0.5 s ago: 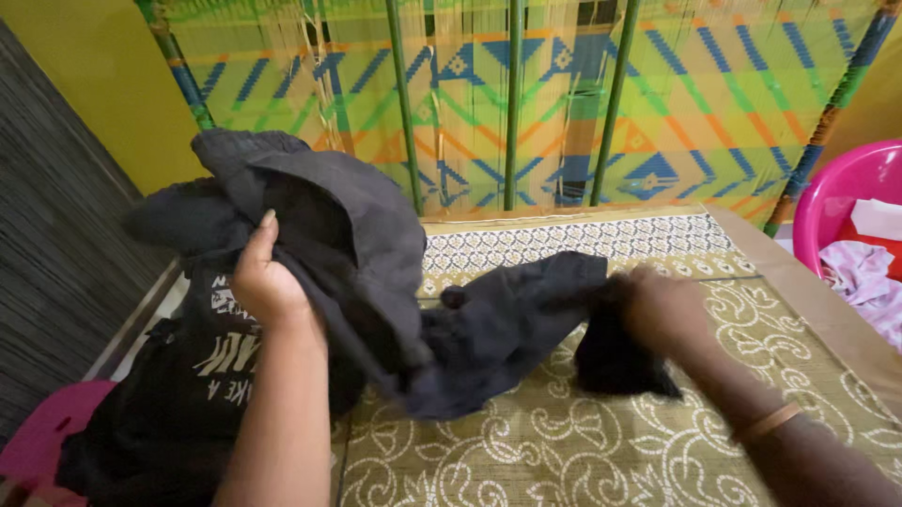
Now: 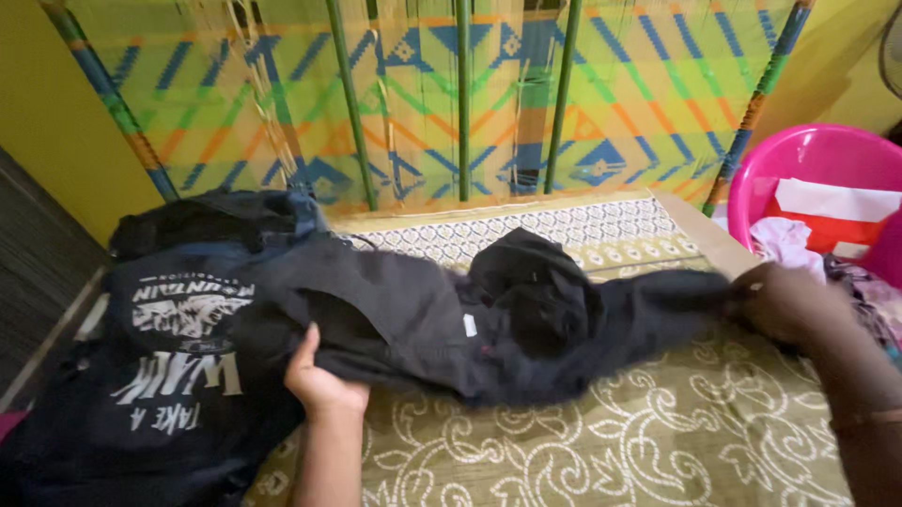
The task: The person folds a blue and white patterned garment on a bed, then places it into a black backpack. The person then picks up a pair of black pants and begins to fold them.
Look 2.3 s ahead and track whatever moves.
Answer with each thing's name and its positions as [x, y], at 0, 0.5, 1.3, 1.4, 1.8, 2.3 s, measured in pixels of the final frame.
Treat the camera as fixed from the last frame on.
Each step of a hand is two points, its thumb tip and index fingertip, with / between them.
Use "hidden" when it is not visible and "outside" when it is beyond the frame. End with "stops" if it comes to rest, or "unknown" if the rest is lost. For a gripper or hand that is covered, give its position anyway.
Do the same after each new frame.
black cargo pants: [486, 331] [519, 341] [540, 359] [544, 361] [553, 321] [560, 401]
left hand: [311, 326]/[320, 296] [340, 355]/[277, 379] [380, 435]/[358, 370] [386, 425]/[381, 356] [339, 317]/[336, 303] [341, 443]/[338, 419]
right hand: [733, 309]/[736, 306] [585, 312]/[612, 271] [762, 366]/[725, 328] [747, 370]/[711, 317] [787, 259]/[797, 248] [790, 408]/[746, 383]

